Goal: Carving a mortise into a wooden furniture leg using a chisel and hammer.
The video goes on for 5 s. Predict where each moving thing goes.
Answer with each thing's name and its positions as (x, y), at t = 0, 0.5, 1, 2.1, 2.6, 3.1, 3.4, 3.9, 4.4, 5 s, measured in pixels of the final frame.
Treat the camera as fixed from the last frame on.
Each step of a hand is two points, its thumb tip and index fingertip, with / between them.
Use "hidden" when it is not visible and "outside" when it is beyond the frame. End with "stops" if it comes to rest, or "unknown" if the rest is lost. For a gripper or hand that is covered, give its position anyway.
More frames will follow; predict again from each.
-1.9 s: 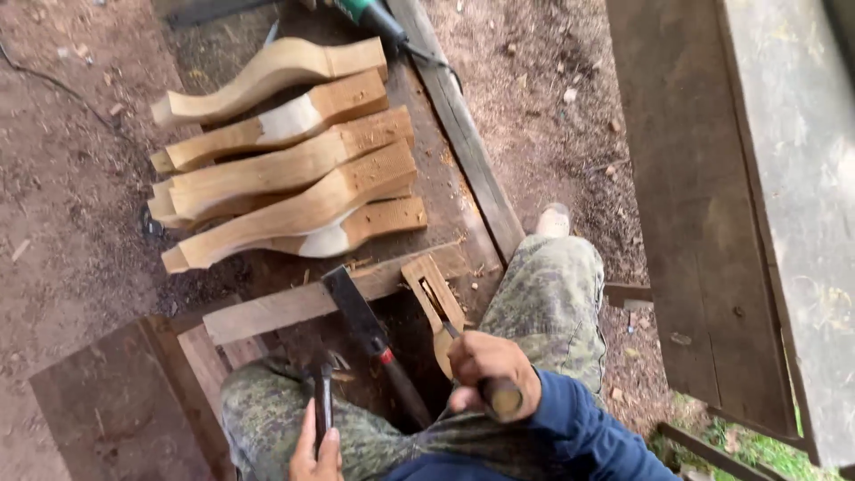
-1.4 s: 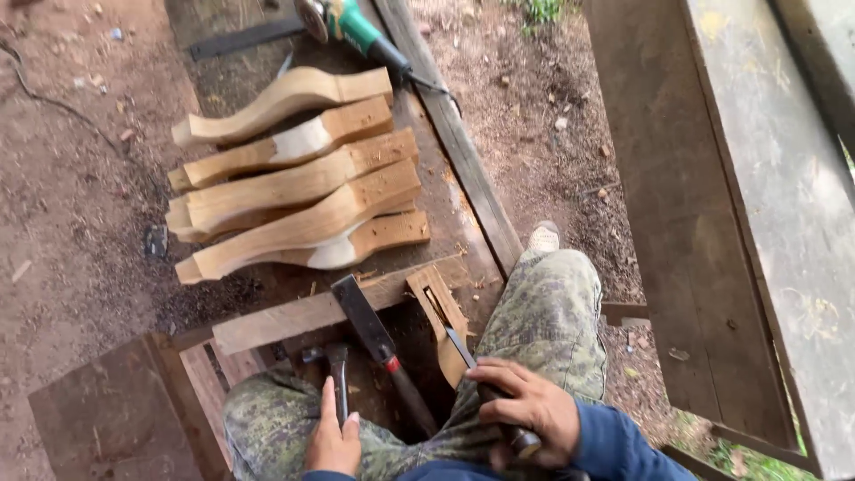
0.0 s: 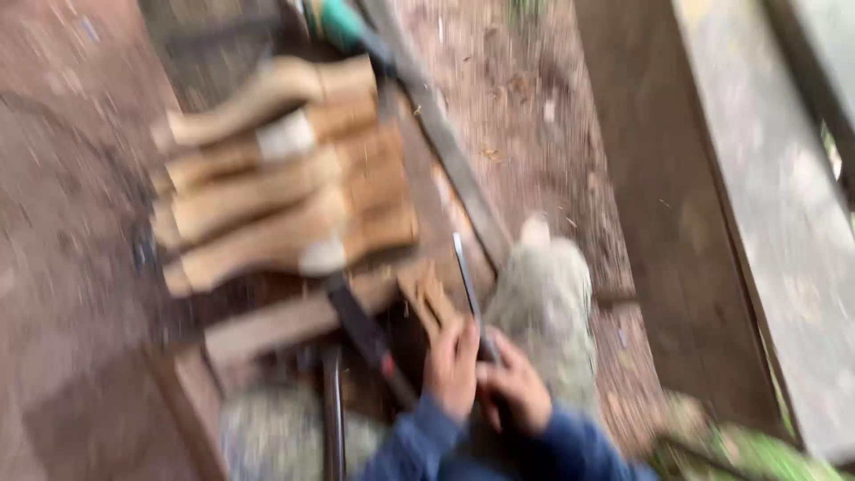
claw hammer: (334, 408) (334, 408) (334, 408) (334, 408) (334, 408) (334, 408) (334, 408) (334, 408) (344, 379) (341, 386)
narrow chisel with dark wooden handle: (481, 327) (510, 381) (491, 393) (491, 385) (480, 352) (477, 326) (475, 324) (462, 314) (458, 328) (495, 378)
curved wooden leg with mortise slots: (434, 314) (515, 412) stops
left hand: (475, 322)/(470, 337) (375, 262)/(371, 254) (454, 371)/(442, 357) (458, 373)/(448, 360) (503, 405)/(477, 358) (535, 392)/(531, 358) (537, 403)/(537, 356) (377, 376)/(338, 352) (351, 381)/(323, 347) (356, 391)/(326, 363)
right hand: (482, 371)/(469, 335) (502, 385)/(482, 399) (495, 383)/(476, 410) (498, 384)/(485, 412) (479, 347)/(470, 378) (502, 321)/(459, 332) (507, 341)/(484, 311) (411, 338)/(426, 316) (396, 331)/(415, 320) (407, 333)/(430, 320)

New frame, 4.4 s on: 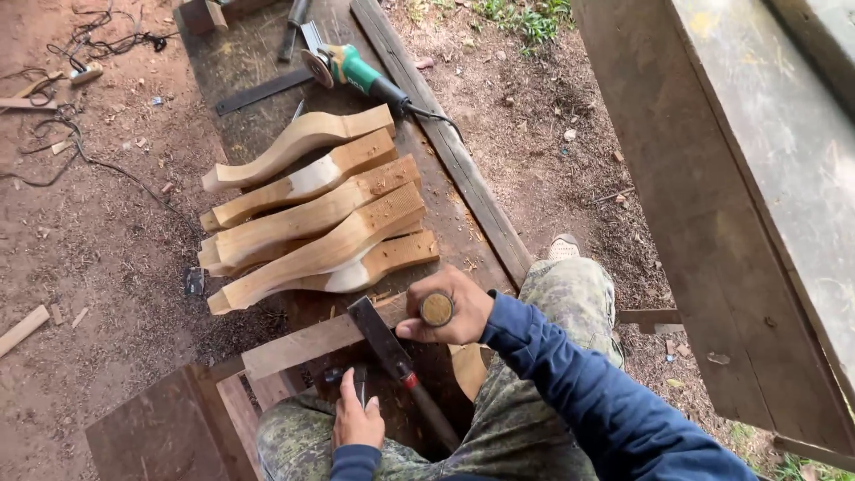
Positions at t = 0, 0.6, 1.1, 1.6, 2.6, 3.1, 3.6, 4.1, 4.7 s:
claw hammer: (359, 385) (358, 394) (347, 377) (347, 377) (347, 377) (358, 392) (320, 390) (352, 414) (419, 374)
narrow chisel with dark wooden handle: (436, 309) (453, 326) (461, 222) (480, 231) (491, 255) stops
wide chisel with red band: (409, 379) (409, 379) (411, 383) (377, 387) (389, 403) (417, 292) (417, 307) (417, 334) (433, 307)
left hand: (373, 398)/(346, 366) (377, 407)/(349, 380) (437, 392)/(426, 385) (398, 395)/(385, 384) (334, 421)/(360, 418) (369, 408)/(339, 376) (334, 416)/(298, 375) (356, 452)/(336, 399) (395, 438)/(377, 376)
right hand: (404, 335)/(421, 327) (412, 335)/(433, 324) (459, 266)/(447, 266) (495, 264)/(470, 256) (402, 436)/(366, 411) (392, 337)/(411, 316) (402, 342)/(415, 327) (415, 364)/(410, 340) (425, 335)/(416, 304)

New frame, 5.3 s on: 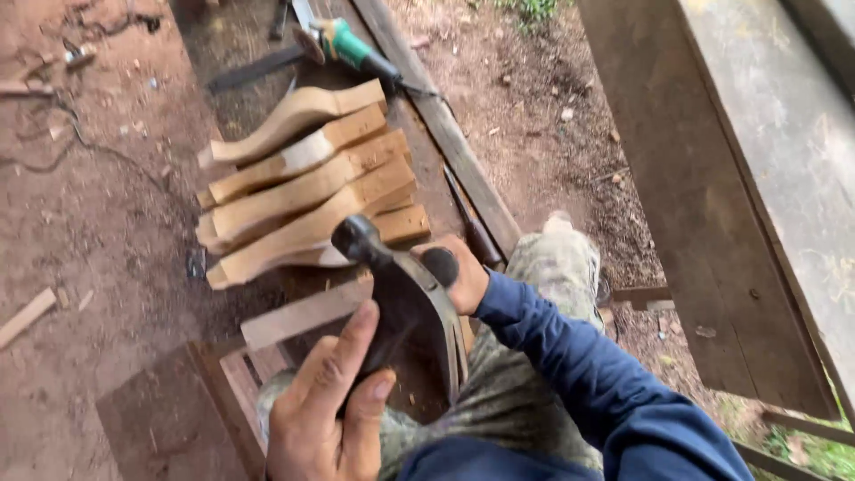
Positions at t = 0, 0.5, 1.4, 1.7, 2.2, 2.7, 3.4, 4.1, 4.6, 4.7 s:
claw hammer: (394, 307) (413, 310) (409, 313) (367, 357) (366, 401) (365, 447) stops
narrow chisel with dark wooden handle: (473, 224) (473, 224) (473, 224) (473, 224) (473, 224) (471, 220) (496, 370) (505, 366) (501, 357) (500, 354)
wide chisel with red band: (438, 269) (451, 283) (451, 285) (494, 274) (396, 319) (375, 275) (375, 264) stops
curved wooden leg with mortise slots: (465, 337) (465, 337) (465, 337) (465, 337) (465, 337) (465, 337) (465, 337) (470, 301) (464, 310) (465, 309)
left hand: (377, 382)/(365, 318) (397, 370)/(387, 300) (392, 356)/(382, 298) (376, 382)/(360, 344) (372, 385)/(396, 363) (365, 329)/(342, 300) (419, 335)/(409, 320) (498, 351)/(497, 373) (491, 342)/(489, 365) (488, 342)/(488, 364)
right hand: (421, 320)/(418, 286) (425, 314)/(426, 292) (429, 306)/(432, 279) (463, 299)/(476, 293) (384, 358)/(376, 347) (477, 245)/(488, 221) (523, 395)/(510, 396) (524, 383)/(507, 408) (508, 367)/(502, 390) (506, 369)/(500, 392)

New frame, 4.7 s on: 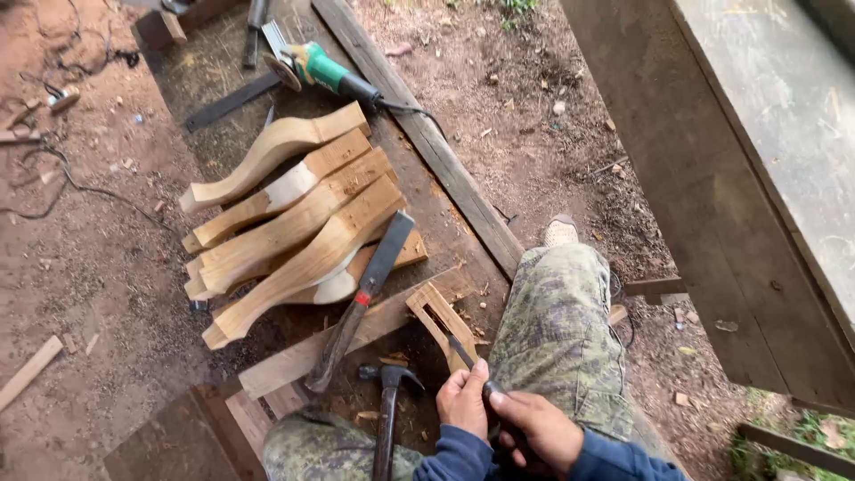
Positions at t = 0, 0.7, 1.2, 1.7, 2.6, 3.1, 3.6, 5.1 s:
narrow chisel with dark wooden handle: (489, 389) (402, 387) (331, 466) outside outside outside outside outside
curved wooden leg with mortise slots: (452, 334) (448, 333) (448, 333) (448, 333) (454, 310) (495, 281) (499, 267) (337, 390)
left hand: (478, 364)/(480, 388) (408, 374)/(428, 392) (360, 453)/(361, 455) (342, 440)/(350, 446) (342, 436)/(349, 439) (338, 436)/(346, 438) (337, 435)/(343, 438) (280, 424)/(268, 396)
right hand: (498, 396)/(494, 420) (489, 439)/(475, 421) (478, 389)/(477, 350) (665, 445)/(663, 422) (454, 373)/(474, 341) (470, 237)/(465, 236) (503, 229)/(487, 243) (374, 379)/(353, 394)

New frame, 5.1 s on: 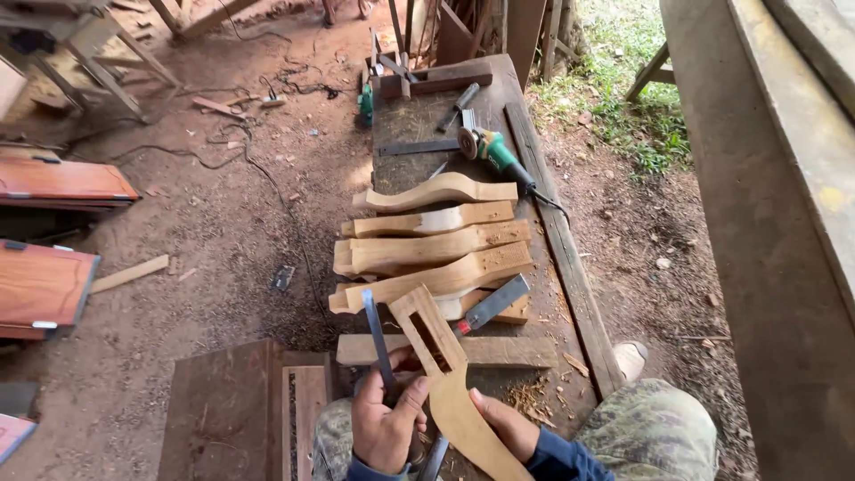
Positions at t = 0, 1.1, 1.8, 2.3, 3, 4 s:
narrow chisel with dark wooden handle: (389, 378) (408, 384) (415, 375) (415, 374) (399, 365) (375, 442)
curved wooden leg with mortise slots: (449, 385) (465, 387) (470, 381) (474, 374) (472, 358) (553, 312)
left hand: (420, 378)/(411, 354) (443, 380)/(436, 360) (447, 372)/(443, 363) (455, 377)/(450, 366) (432, 360)/(427, 348) (380, 425)/(389, 415)
right hand: (476, 393)/(445, 402) (490, 396)/(453, 396) (492, 392)/(454, 398) (494, 390)/(461, 384) (469, 411)/(477, 354) (545, 363)/(576, 350)

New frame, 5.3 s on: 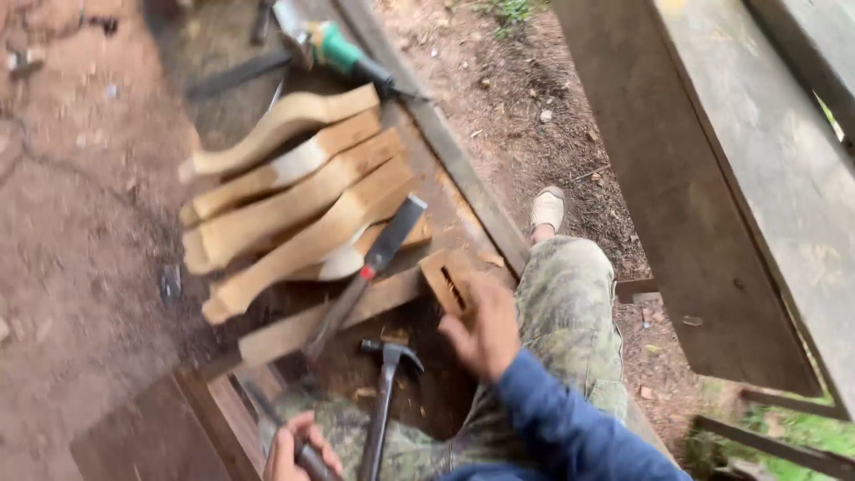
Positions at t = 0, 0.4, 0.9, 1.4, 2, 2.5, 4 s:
claw hammer: (382, 408) (382, 408) (380, 348) (379, 351) (382, 355) (485, 266) (381, 366)
narrow chisel with dark wooden handle: (297, 441) (384, 353) (530, 235) (496, 251) (466, 251) (467, 256) (476, 252)
curved wooden leg with mortise slots: (454, 291) (532, 265) stops
left hand: (283, 427)/(308, 419) (352, 357)/(382, 362) (386, 366)/(363, 346) (385, 367)/(363, 348) (386, 370)/(365, 347) (454, 312)/(434, 249) (380, 400)/(353, 351)
right hand: (441, 327)/(457, 287) (429, 423)/(411, 412) (518, 244)/(510, 237) (466, 269)/(480, 265) (437, 271)/(456, 267) (441, 277)/(447, 268) (440, 270)/(462, 270)

